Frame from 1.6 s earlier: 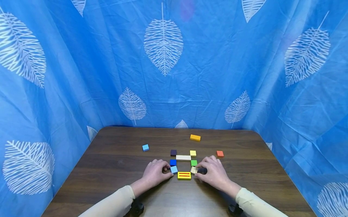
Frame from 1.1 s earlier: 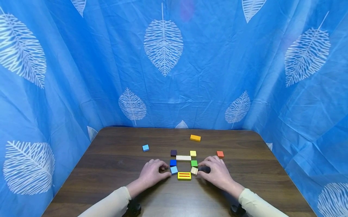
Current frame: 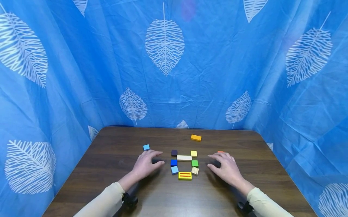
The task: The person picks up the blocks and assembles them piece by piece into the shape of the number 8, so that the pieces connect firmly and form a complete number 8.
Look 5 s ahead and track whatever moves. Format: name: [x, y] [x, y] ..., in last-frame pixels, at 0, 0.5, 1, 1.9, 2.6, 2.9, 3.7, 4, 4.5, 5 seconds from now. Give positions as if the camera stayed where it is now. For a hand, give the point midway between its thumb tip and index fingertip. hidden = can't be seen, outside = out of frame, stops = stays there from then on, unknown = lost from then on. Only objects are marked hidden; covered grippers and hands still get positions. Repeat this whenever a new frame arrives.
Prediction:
left hand: [164, 158] [165, 156] [168, 154] [172, 153] stops
right hand: [210, 161] [216, 157] [221, 155] [224, 154] [224, 155] [224, 155] [224, 154] [224, 154] [224, 154] [221, 153]

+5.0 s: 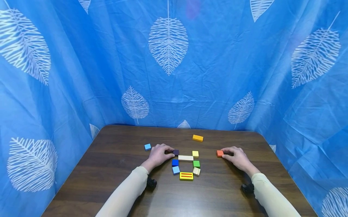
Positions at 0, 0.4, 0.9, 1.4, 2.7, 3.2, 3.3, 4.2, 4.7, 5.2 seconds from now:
red-orange square block: [220, 153] [214, 150] [201, 147] [196, 146] [195, 148] stops
right hand: [224, 153] [217, 151] [205, 147] [200, 146] [199, 148] stops

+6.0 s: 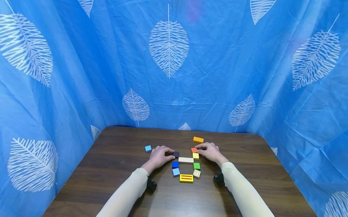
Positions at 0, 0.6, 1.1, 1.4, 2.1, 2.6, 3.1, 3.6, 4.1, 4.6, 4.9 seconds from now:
light blue square block: [148, 148] [148, 148] [148, 148] [148, 148] [148, 148] [148, 148] [148, 149] [148, 148] [150, 147] [164, 144] [169, 144]
left hand: [175, 155] [175, 156] [168, 151] [157, 147] [146, 149] [146, 150] [146, 150] [146, 150] [149, 148] [163, 144] [168, 145]

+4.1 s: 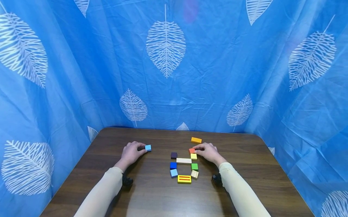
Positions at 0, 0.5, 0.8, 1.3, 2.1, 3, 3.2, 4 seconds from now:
light blue square block: [148, 148] [161, 144] [167, 145] [170, 146] [175, 148] stops
left hand: [147, 149] [161, 145] [166, 145] [170, 146] [174, 149] stops

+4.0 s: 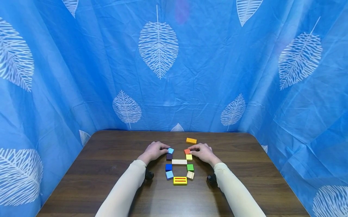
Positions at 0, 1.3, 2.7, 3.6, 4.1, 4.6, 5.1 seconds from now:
right hand: [190, 152] [190, 151] [190, 151] [190, 151] [190, 151] [192, 149] [198, 144]

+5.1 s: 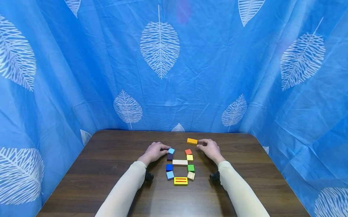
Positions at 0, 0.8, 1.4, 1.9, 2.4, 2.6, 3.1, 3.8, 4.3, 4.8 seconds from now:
long orange block: [192, 141] [192, 141] [192, 142] [195, 145] [200, 150] [201, 151] [201, 152] [201, 151] [197, 148] [187, 144]
right hand: [199, 144] [198, 142] [198, 144] [201, 148] [205, 153] [206, 154] [206, 155] [207, 155] [203, 151] [193, 147]

